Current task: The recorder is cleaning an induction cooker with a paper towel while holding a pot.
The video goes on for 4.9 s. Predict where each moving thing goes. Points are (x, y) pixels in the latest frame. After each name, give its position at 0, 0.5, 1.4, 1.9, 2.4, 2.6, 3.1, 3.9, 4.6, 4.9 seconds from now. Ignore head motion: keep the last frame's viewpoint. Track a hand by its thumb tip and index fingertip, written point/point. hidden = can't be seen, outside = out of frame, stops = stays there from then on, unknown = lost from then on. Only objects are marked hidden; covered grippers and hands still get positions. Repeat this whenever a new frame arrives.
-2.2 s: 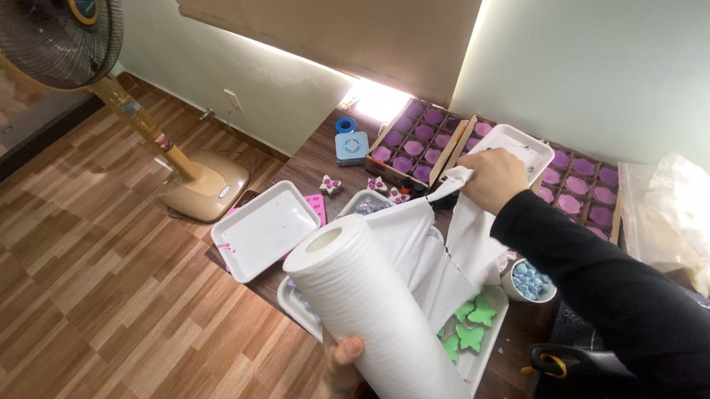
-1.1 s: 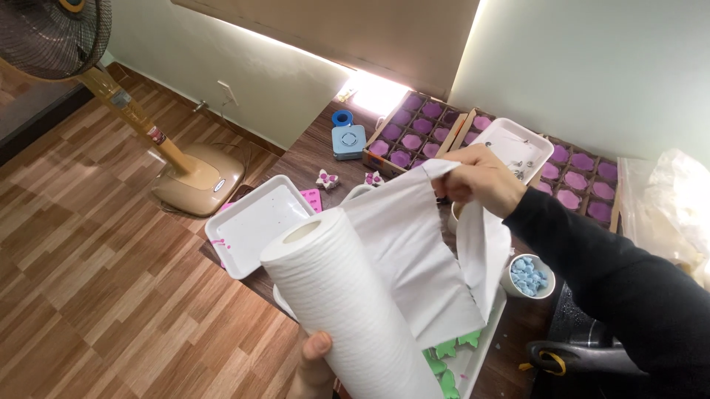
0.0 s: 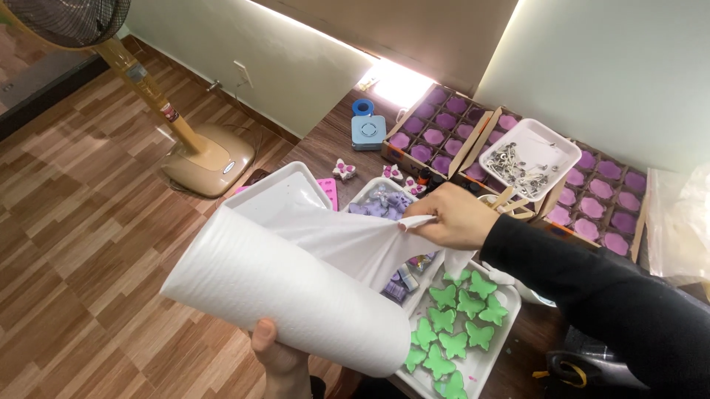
white paper towel roll: (288, 294) (265, 332) (394, 277) (387, 147) (419, 122) (416, 84) (402, 31) (401, 46) (399, 54) (399, 54)
white paper towel sheet: (444, 246) (489, 207) (502, 255) (474, 221) (431, 198) (425, 152) (396, 93) (400, 95) (440, 90) (482, 133)
left hand: (273, 320)/(278, 272) (292, 337)/(289, 291) (354, 334)/(398, 215) (417, 193)/(349, 105) (431, 164)/(373, 104) (426, 122)/(371, 45) (406, 60)/outside (401, 70)/(372, 10) (444, 114)/(424, 98) (480, 144)/(472, 142)
right hand: (410, 227)/(408, 227) (469, 163)/(465, 158) (464, 236)/(436, 213) (449, 179)/(455, 109) (405, 155)/(447, 73) (399, 117)/(444, 30) (385, 59)/outside (387, 53)/(420, 11) (445, 39)/(457, 38) (527, 44)/(504, 59)

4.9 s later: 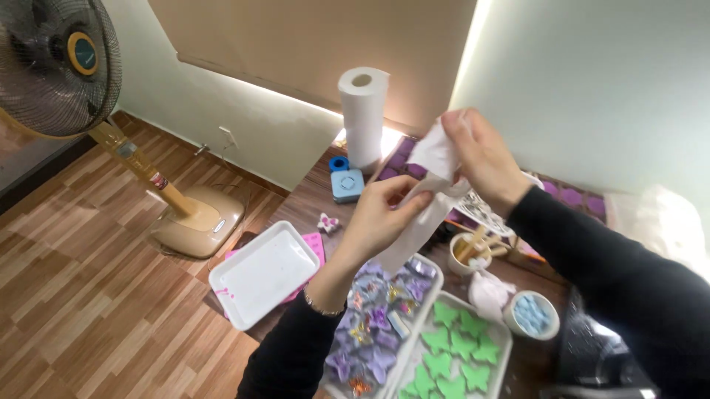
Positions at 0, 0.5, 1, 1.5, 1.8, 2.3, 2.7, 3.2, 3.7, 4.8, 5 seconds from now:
white paper towel sheet: (430, 188) (507, 359) outside outside outside outside outside outside outside outside outside
black saucepan with blue wax and spoon: hidden outside outside outside outside outside outside outside outside outside (699, 382)
left hand: (428, 199)/(425, 196) (458, 335)/(465, 345) outside/(493, 377) (413, 380)/(418, 354) (421, 396)/(415, 353) (394, 374)/(421, 373) outside outside outside outside/(610, 398) outside/(576, 383)
right hand: (451, 121)/(439, 130) (563, 383)/(543, 350) outside/(619, 367) outside/(596, 338) outside/(616, 350) outside outside outside outside outside outside

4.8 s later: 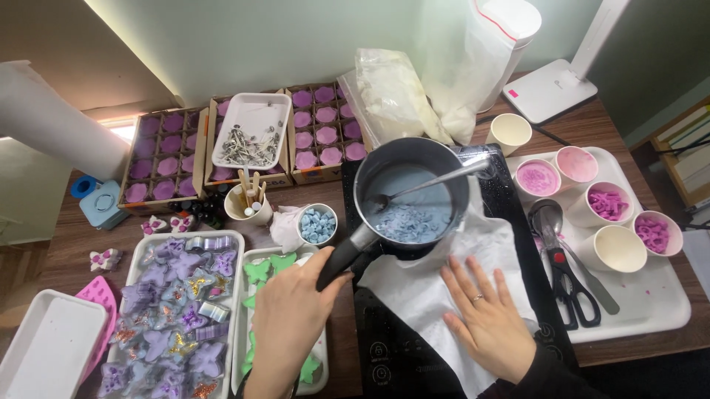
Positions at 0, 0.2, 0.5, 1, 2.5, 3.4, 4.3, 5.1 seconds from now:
white paper towel sheet: (449, 283) (424, 288) (383, 311) (365, 274) (351, 189) (388, 181) (458, 163) (364, 195)
black saucepan with blue wax and spoon: (410, 195) (377, 191) (336, 183) (325, 193) (271, 226) (310, 220) (334, 211) (287, 215)
left hand: (348, 278)/(330, 247) (324, 280)/(303, 253) (296, 280)/(270, 261) (285, 292)/(260, 270) (243, 327)/(218, 309) (271, 318)/(247, 293) (292, 305)/(268, 279) (253, 317)/(227, 298)
right hand: (445, 316)/(446, 267) (427, 324)/(419, 278) (404, 359)/(373, 325) (384, 281)/(361, 251) (348, 205)/(335, 178) (397, 190)/(399, 158) (452, 181)/(473, 152) (359, 205)/(346, 180)

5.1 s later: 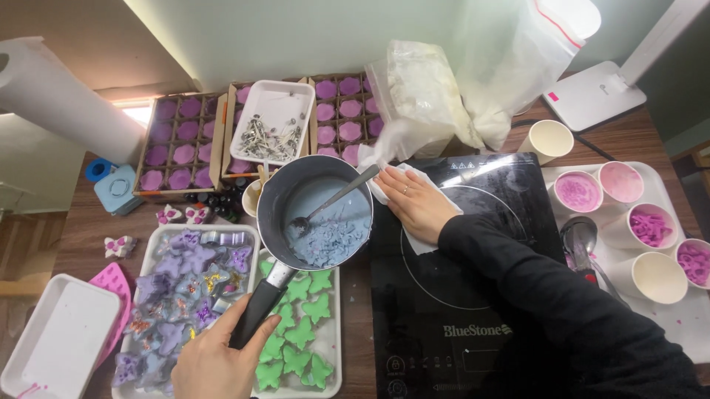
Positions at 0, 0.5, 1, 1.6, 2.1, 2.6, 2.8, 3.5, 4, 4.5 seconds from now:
white paper towel sheet: (397, 194) (401, 256) (407, 353) outside (605, 315) (570, 321) (538, 325) (528, 292) (522, 205) (500, 179)
black saucepan with blue wax and spoon: (315, 213) (292, 224) (310, 234) (350, 236) (373, 240) (401, 250) (414, 251) (385, 231) (400, 237) (396, 230)
left hand: (276, 320)/(248, 297) (258, 340)/(227, 321) (268, 351)/(240, 324) (294, 352)/(268, 320) (310, 351)/(284, 312) (331, 355)/(312, 312) (341, 354)/(321, 309) (321, 322)/(309, 290) (332, 324)/(316, 291) (333, 324)/(315, 287)
right hand: (391, 205)/(378, 176) (399, 291)/(372, 266) (441, 382)/(395, 378) outside (629, 348)/(616, 319) (605, 357)/(587, 324) (589, 366)/(568, 331) (534, 349)/(531, 301) (516, 226)/(511, 191) (502, 200)/(496, 172)

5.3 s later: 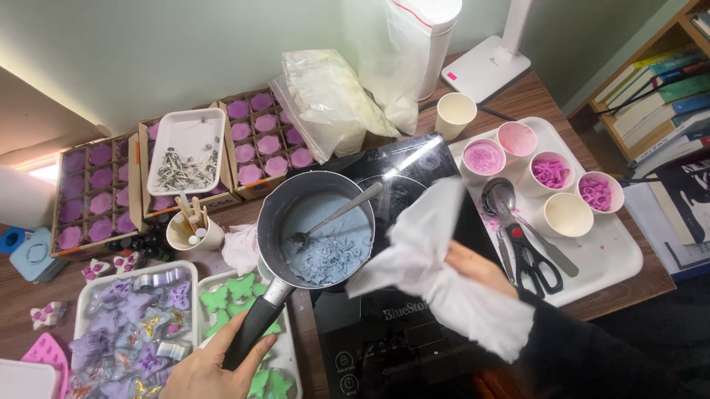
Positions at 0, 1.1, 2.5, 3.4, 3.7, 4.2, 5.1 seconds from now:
white paper towel sheet: (438, 266) (414, 306) (428, 178) (373, 331) (343, 289) (367, 385) (392, 339)
black saucepan with blue wax and spoon: (316, 229) (312, 229) (316, 233) (288, 222) (291, 225) (287, 225) (341, 234)
left hand: (274, 339)/(246, 308) (266, 343)/(239, 315) (271, 342)/(244, 311) (248, 336)/(219, 311) (250, 338)/(219, 312) (247, 342)/(216, 319) (286, 346)/(262, 314)
right hand: (439, 260)/(416, 249) (420, 321)/(389, 300) (444, 196)/(426, 174) (401, 332)/(372, 338) (363, 282)/(337, 262) outside/(374, 395) (430, 356)/(393, 333)

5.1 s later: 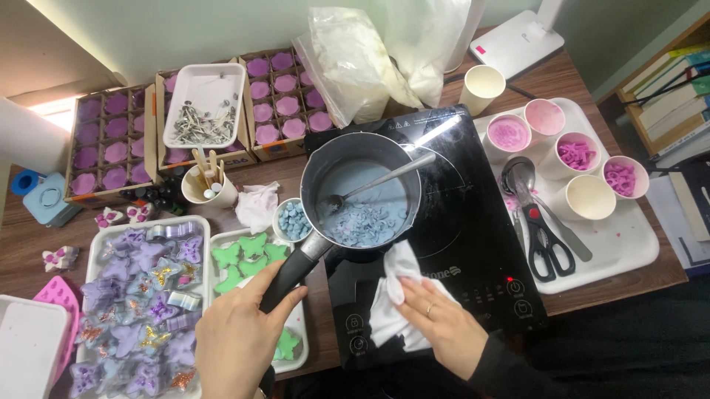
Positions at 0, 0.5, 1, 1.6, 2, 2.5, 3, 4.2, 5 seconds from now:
white paper towel sheet: (402, 299) (470, 231) (408, 312) (415, 293) (422, 275) (404, 301) (334, 330) (266, 305) (241, 195)
black saucepan with blue wax and spoon: (361, 192) (379, 192) (394, 182) (410, 181) stops
left hand: (302, 292)/(279, 261) (321, 281)/(298, 252) (337, 266)/(316, 235) (341, 251)/(326, 221) (341, 242)/(323, 203) (405, 351)/(382, 291) (340, 341)/(334, 325) (204, 328)/(194, 309) (242, 216)/(241, 209)
right hand: (437, 317)/(403, 293) (490, 258)/(466, 222) (434, 319)/(395, 296) (437, 295)/(412, 281) (441, 276)/(422, 257) (402, 280)/(406, 286) (338, 341)/(312, 306) (322, 294)/(309, 287) (272, 195)/(267, 191)

